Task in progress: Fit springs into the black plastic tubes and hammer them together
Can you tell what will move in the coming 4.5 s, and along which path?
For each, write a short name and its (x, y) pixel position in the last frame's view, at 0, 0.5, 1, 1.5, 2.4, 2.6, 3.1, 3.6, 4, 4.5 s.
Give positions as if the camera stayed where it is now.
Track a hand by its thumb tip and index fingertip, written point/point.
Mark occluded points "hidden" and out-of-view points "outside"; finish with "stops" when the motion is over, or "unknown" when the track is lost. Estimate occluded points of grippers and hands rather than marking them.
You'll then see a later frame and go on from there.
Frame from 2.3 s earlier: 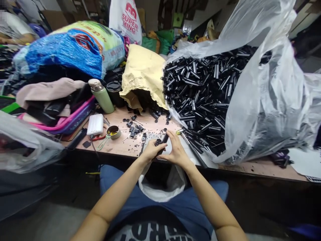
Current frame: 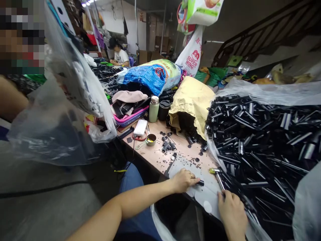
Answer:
small hammer with yellow-green head: (222, 187) (220, 188) (213, 200) (193, 191) (231, 204) stops
black coiled spring: hidden hidden hidden hidden hidden hidden hidden (190, 143) (184, 163) (187, 170)
left hand: (193, 184)/(199, 180) (191, 180)/(197, 176) (188, 180)/(196, 178) (195, 195)/(200, 181) (177, 147)/(177, 145) (177, 138)/(176, 136) (190, 135)/(188, 134) (192, 143)/(193, 137) (188, 156)/(187, 152) (196, 166)/(192, 165)
right hand: (221, 192)/(225, 193) (219, 191)/(217, 199) (213, 208)/(211, 217) (191, 199)/(191, 207) (197, 168)/(198, 168) (195, 168)/(196, 168) (200, 171)/(201, 173) (217, 138)/(222, 135) (225, 139)/(229, 137) (228, 159)/(224, 161)

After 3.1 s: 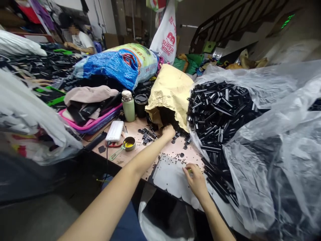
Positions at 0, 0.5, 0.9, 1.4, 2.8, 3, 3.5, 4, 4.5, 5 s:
black plastic tube: hidden hidden hidden (198, 159) (188, 182) (190, 185) (191, 183) (181, 182) (180, 184) (178, 184)
black coiled spring: hidden (172, 139) (167, 163) (170, 171) (173, 168) (168, 174) (176, 169) (176, 183) (176, 185) hidden
left hand: (172, 129)/(170, 128) (174, 138)/(174, 132) (170, 155)/(170, 149) (179, 165)/(175, 163) (173, 174)/(173, 167) (167, 176)/(168, 171) (178, 156)/(180, 158) (184, 166)/(186, 170) (185, 168)/(186, 172) (185, 168)/(186, 173)
right hand: (184, 168)/(185, 169) (197, 129)/(202, 125) (205, 128)/(208, 125) (208, 150)/(205, 152) (181, 188)/(192, 171) (183, 188)/(195, 171) (184, 189)/(196, 169) (173, 195)/(185, 167) (174, 197)/(185, 168) (173, 194)/(183, 169)

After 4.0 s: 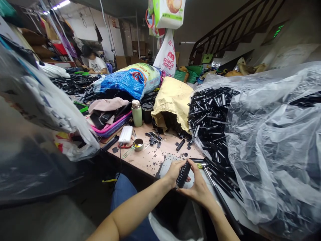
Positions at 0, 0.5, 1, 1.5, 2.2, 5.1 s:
small hammer with yellow-green head: (217, 192) (217, 192) (217, 192) (217, 192) (208, 189) (212, 186)
left hand: (187, 160)/(190, 164) (188, 162)/(190, 167) (189, 162)/(190, 168) (184, 178)/(189, 171) (177, 174)/(185, 171) (165, 154)/(166, 149)
right hand: (179, 186)/(189, 160) (180, 189)/(189, 163) (180, 187)/(188, 165) (188, 180)/(194, 168) (209, 201)/(208, 208) outside

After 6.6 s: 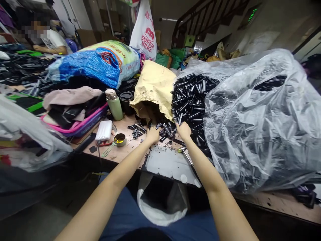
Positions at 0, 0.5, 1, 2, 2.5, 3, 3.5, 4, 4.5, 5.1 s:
small hammer with yellow-green head: (191, 163) (191, 163) (191, 163) (191, 163) (191, 163) (191, 163) (191, 163) (193, 163) (194, 163) (183, 175)
black plastic tube: (178, 142) (167, 155) (171, 159) (185, 164) (174, 161) (171, 161) (170, 160) (173, 159) (172, 160) (170, 161)
black coiled spring: hidden hidden hidden (163, 129) (165, 149) (168, 164) (168, 164) hidden hidden hidden
left hand: (160, 134)/(160, 127) (164, 156)/(164, 156) (167, 156)/(166, 156) (166, 130)/(165, 126) (166, 143)/(170, 143) (171, 148)/(175, 152) (170, 148)/(175, 154) (170, 161)/(172, 159) (166, 163)/(171, 158) (168, 168)/(172, 160)
right hand: (176, 125)/(179, 126) (170, 155)/(170, 151) (166, 166)/(171, 149) (180, 171)/(187, 154) (167, 170)/(177, 147) (165, 170)/(172, 148) (165, 167)/(173, 148) unknown

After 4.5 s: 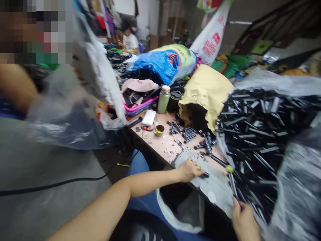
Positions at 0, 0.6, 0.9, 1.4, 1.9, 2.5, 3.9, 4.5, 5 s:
small hammer with yellow-green head: (235, 191) (228, 197) (215, 189) (231, 190) (229, 197) (229, 197) (229, 197) (226, 186) (231, 200)
black plastic tube: (204, 174) (201, 174) (191, 172) (196, 203) hidden hidden hidden hidden hidden
black plastic tube: (218, 161) (218, 161) (218, 161) (218, 161) (216, 158) (200, 159) (203, 176) (202, 172) (200, 175)
black coiled spring: hidden hidden hidden hidden (197, 139) (198, 149) (200, 178) hidden hidden
left hand: (196, 174)/(203, 172) (198, 179)/(204, 174) (203, 194)/(206, 177) (201, 162)/(198, 155) (198, 142)/(197, 139) (207, 153)/(201, 154) (212, 161)/(213, 171) (199, 177)/(205, 174) (196, 176)/(204, 175)
right hand: (232, 201)/(234, 207) (221, 212)/(219, 217) (208, 202)/(205, 203) (227, 199)/(229, 204) (222, 160)/(219, 160) (195, 172)/(208, 151) (197, 181)/(212, 164) (222, 193)/(227, 196) (226, 206)/(222, 213)

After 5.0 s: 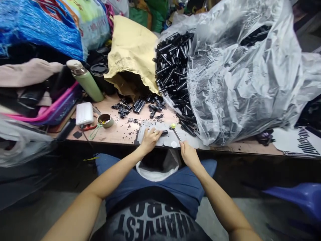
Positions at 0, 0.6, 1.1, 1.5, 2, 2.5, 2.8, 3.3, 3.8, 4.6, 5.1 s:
small hammer with yellow-green head: (178, 137) (168, 133) (180, 134) (180, 134) (180, 134) (180, 134) (180, 134) (180, 134) (181, 136) (157, 139) (176, 125)
black plastic tube: hidden hidden hidden (172, 104) (164, 128) (167, 130) (160, 134) (157, 132) (160, 131) (165, 140) (169, 146)
black coiled spring: hidden hidden hidden (155, 113) (160, 118) (157, 124) (153, 130) (155, 134) hidden hidden hidden
left hand: (158, 136)/(164, 131) (166, 137)/(167, 134) (159, 105)/(155, 102) (159, 103)/(160, 104) (165, 119)/(162, 122) (160, 122)/(163, 120) (155, 120)/(159, 120) (160, 119)/(160, 126) (160, 135)/(162, 129) (165, 140)/(166, 129) (160, 118)/(161, 116)
right hand: (180, 142)/(181, 147) (173, 139)/(175, 142) (181, 108)/(179, 109) (176, 106)/(171, 102) (162, 132)/(162, 116) (162, 138)/(169, 118) (155, 146)/(161, 120) (153, 144)/(159, 120) (168, 136)/(172, 128) (161, 141)/(162, 143) (177, 128)/(180, 132)

